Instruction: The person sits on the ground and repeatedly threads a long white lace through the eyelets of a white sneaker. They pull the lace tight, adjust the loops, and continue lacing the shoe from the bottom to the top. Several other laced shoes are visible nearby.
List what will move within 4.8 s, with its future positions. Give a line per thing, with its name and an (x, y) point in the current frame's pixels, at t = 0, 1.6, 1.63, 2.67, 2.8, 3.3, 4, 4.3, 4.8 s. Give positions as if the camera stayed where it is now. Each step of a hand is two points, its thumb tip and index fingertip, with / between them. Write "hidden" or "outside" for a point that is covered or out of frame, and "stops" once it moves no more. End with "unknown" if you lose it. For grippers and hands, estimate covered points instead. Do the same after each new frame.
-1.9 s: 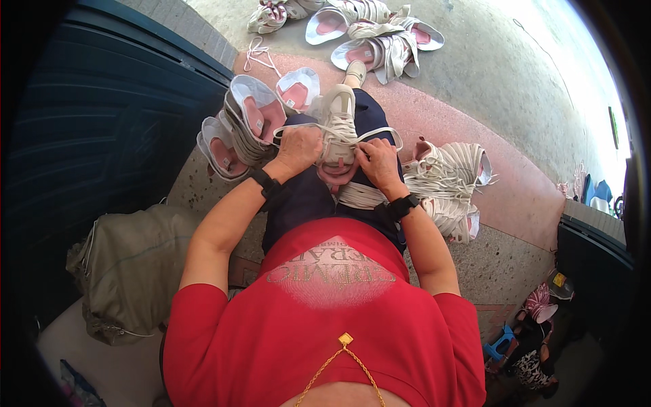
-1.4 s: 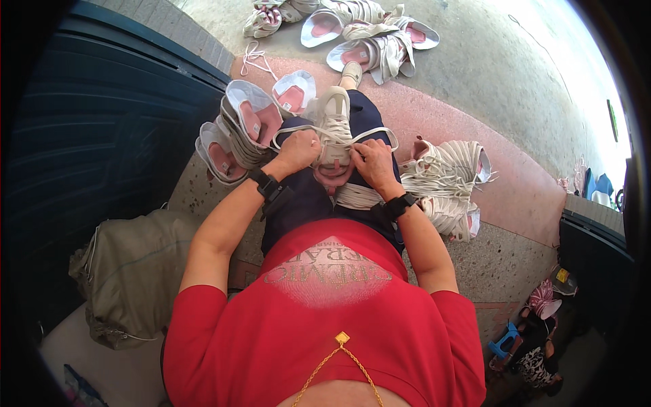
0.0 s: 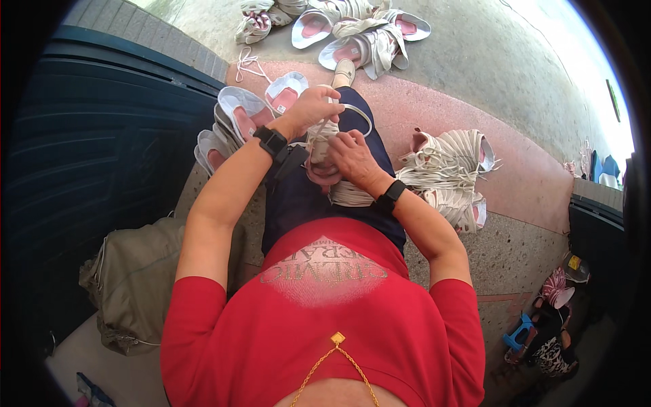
white sneaker upper with pink lining: (323, 148) (323, 126) (323, 126) (320, 147) (321, 139) (324, 136) stops
long white shoelace: (325, 124) (322, 136) (322, 137) (336, 120) (328, 128) (325, 138) stops
left hand: (343, 109)/(341, 102) (287, 146)/(289, 137) (288, 147)/(290, 138) (336, 132)/(340, 131) (320, 103)/(322, 108) (261, 99)/(266, 92) (302, 150)/(301, 150) (307, 149)/(302, 152) (306, 152)/(305, 146)
right hand: (330, 160)/(331, 154) (316, 149)/(317, 152) (316, 148)/(317, 151) (400, 51)/(391, 61) (446, 56)/(431, 53) (355, 161)/(353, 159) (348, 152)/(348, 149) (346, 152)/(347, 153) (350, 152)/(355, 150)

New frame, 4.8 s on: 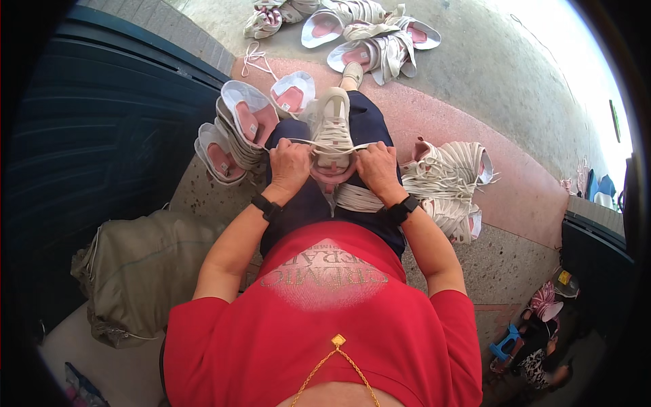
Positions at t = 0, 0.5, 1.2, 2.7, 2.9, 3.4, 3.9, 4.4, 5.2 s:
white sneaker upper with pink tongue stripe: (248, 113) (248, 113) (248, 113) (300, 135) (309, 148) (339, 129) (315, 134) (322, 127) (321, 132)
white sneaker upper with pale blue and pink lining: hidden hidden hidden (266, 116) (246, 116) (233, 157) stops
left hand: (312, 155)/(311, 150) (315, 161)/(318, 154) (326, 96)/(325, 91) (270, 137)/(271, 132) (258, 147)/(258, 135) (323, 172)/(324, 152) (298, 166)/(290, 143) (325, 176)/(333, 155) (325, 181)/(342, 165)
right hand: (355, 158)/(361, 157) (351, 156)/(350, 151) (357, 97)/(360, 91) (298, 166)/(297, 157) (319, 170)/(309, 157) (378, 123)/(352, 117) (355, 146)/(333, 148) (356, 144)/(338, 144) (355, 153)/(344, 153)

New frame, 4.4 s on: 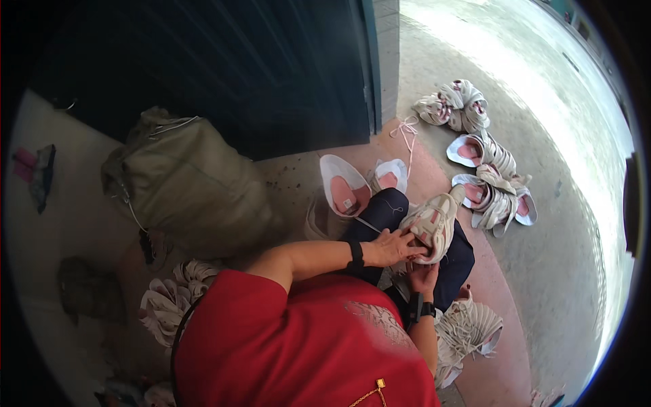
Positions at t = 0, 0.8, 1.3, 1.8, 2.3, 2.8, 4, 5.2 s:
long white shoelace: hidden hidden hidden hidden hidden (420, 298) (442, 244) (438, 230)
left hand: (407, 259)/(423, 250) (399, 263)/(420, 261) (401, 257)/(410, 247) (409, 237)/(406, 233) (402, 251)/(407, 245) (413, 291)/(414, 287) (441, 246)/(441, 252) (430, 228)/(434, 222)
right hand: (436, 255)/(424, 245) (432, 261)/(423, 255) (430, 255)/(437, 252) (428, 255)/(436, 248) (433, 266)/(434, 260) (434, 298)/(434, 295) (444, 241)/(432, 241) (443, 234)/(442, 240)

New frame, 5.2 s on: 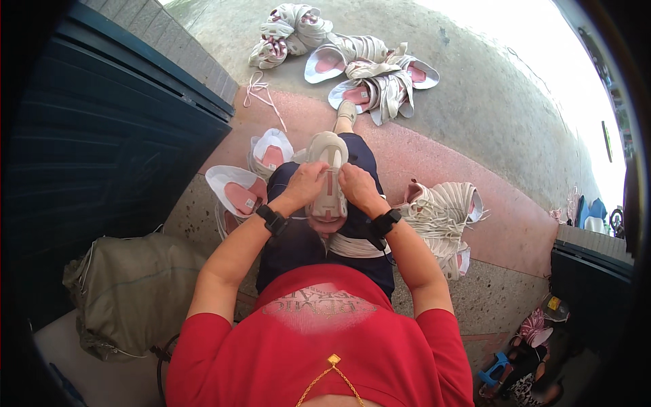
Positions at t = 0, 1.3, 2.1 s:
left hand: (324, 175)/(324, 165) (325, 173)/(340, 151) (172, 131)/(170, 135)
right hand: (341, 170)/(345, 174) (337, 178)/(338, 165) (437, 203)/(434, 198)

